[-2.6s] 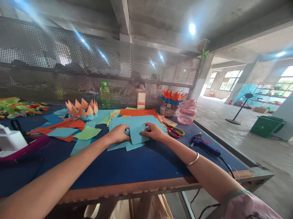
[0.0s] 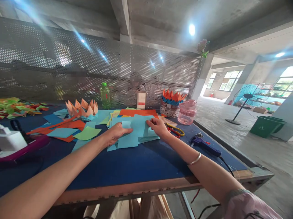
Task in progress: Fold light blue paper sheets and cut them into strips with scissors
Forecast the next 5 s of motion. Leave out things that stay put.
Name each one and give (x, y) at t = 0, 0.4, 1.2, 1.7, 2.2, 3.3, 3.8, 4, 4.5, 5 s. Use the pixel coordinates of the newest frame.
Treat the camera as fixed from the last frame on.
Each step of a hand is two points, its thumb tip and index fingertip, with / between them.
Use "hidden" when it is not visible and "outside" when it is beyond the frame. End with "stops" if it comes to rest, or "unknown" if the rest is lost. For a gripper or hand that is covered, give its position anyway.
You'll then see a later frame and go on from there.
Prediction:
bunch of small light blue paper pieces: (129, 134) (129, 130) (126, 133) (128, 133) (128, 136) (133, 130) (134, 128) (135, 129) (132, 127) (127, 137)
small light blue paper square: hidden hidden hidden hidden hidden hidden hidden hidden (152, 119) (153, 127)
left hand: (137, 131)/(135, 128) (132, 127)/(129, 124) (134, 128)/(130, 124) (132, 129)/(129, 127) (130, 121)/(127, 113) (130, 122)/(129, 124) (129, 120)/(130, 122) (135, 123)/(133, 129) (131, 121)/(127, 126) (131, 121)/(130, 124)
right hand: (146, 120)/(150, 126) (154, 126)/(157, 126) (154, 133)/(155, 128) (149, 130)/(153, 130) (145, 128)/(144, 124) (145, 125)/(145, 124) (145, 124)/(146, 123) (144, 125)/(144, 121) (154, 112)/(153, 117) (148, 124)/(151, 118)

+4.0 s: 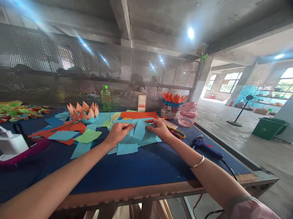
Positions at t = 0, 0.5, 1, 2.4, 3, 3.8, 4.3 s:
bunch of small light blue paper pieces: (136, 131) (133, 129) (128, 140) (128, 132) hidden hidden hidden
small light blue paper square: hidden (152, 122) (154, 130) (156, 135) (138, 134) (138, 133) (152, 128)
left hand: (136, 126)/(134, 132) (132, 124)/(128, 128) (131, 124)/(131, 126) (129, 126)/(125, 126) (137, 136)/(135, 136) (139, 134)/(133, 138) (137, 129)/(133, 135)
right hand: (145, 127)/(144, 124) (154, 115)/(154, 120) (149, 126)/(151, 120) (155, 124)/(156, 122) (143, 129)/(146, 132) (143, 131)/(146, 134) (154, 125)/(157, 128)

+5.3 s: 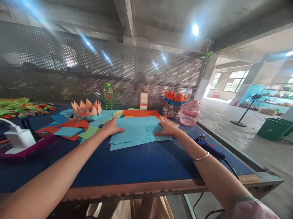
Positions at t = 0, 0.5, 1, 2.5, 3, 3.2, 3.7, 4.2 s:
large light blue paper sheet: (137, 128) (136, 126) (136, 126) (137, 117) (137, 119) (137, 119) (136, 122) (139, 122)
right hand: (155, 135)/(157, 124) (155, 135)/(157, 126) (156, 135)/(157, 127) (159, 125)/(157, 120) unknown

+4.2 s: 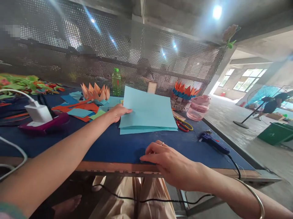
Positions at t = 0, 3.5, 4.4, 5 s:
large light blue paper sheet: (147, 110) (154, 105) stops
small green paper square: (98, 114) (123, 101) (132, 113) (133, 114)
left hand: (136, 112)/(133, 109) (127, 101)/(123, 98) (136, 113)/(134, 110) (137, 112)/(134, 109)
right hand: (158, 163)/(140, 163) (173, 110)/(173, 110) stops

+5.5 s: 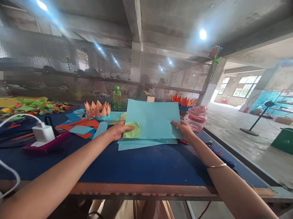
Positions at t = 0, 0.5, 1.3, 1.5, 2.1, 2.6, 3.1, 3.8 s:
large light blue paper sheet: (152, 120) (153, 121) (150, 121) (151, 127) (148, 132) (153, 131) (152, 130) (148, 127)
small green paper square: (132, 130) (133, 131) (133, 129) (133, 132) (132, 136) (133, 137) (133, 136) (131, 131)
left hand: (138, 128)/(135, 124) (138, 129)/(137, 126) (138, 128)/(137, 124) (139, 131)/(138, 126) (137, 136)/(137, 133) (138, 137)/(138, 132) (139, 134)/(138, 131) (137, 129)/(136, 125)
right hand: (171, 122)/(172, 121) (171, 122)/(172, 121) (177, 113)/(167, 117) (173, 116)/(169, 120) (157, 130)/(153, 124) (137, 150)/(136, 131) (144, 135)/(144, 124) (168, 127)/(171, 123)

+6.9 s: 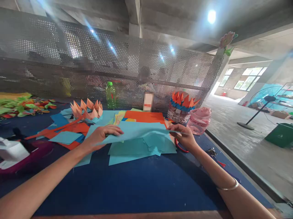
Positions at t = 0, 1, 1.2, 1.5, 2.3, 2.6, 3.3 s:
large light blue paper sheet: (137, 130) (145, 151) (147, 149) (143, 140) (140, 133) (141, 132) (142, 131)
left hand: (120, 136)/(120, 137) (119, 144)/(126, 145) (114, 143)/(124, 147) (117, 143)/(119, 145) (117, 136)/(116, 126) (126, 144)/(133, 137) (118, 140)/(131, 135)
right hand: (170, 133)/(171, 131) (168, 145)/(164, 142) (167, 146)/(161, 138) (167, 146)/(163, 145) (164, 134)/(168, 137) (164, 135)/(167, 136) (165, 135)/(167, 129)

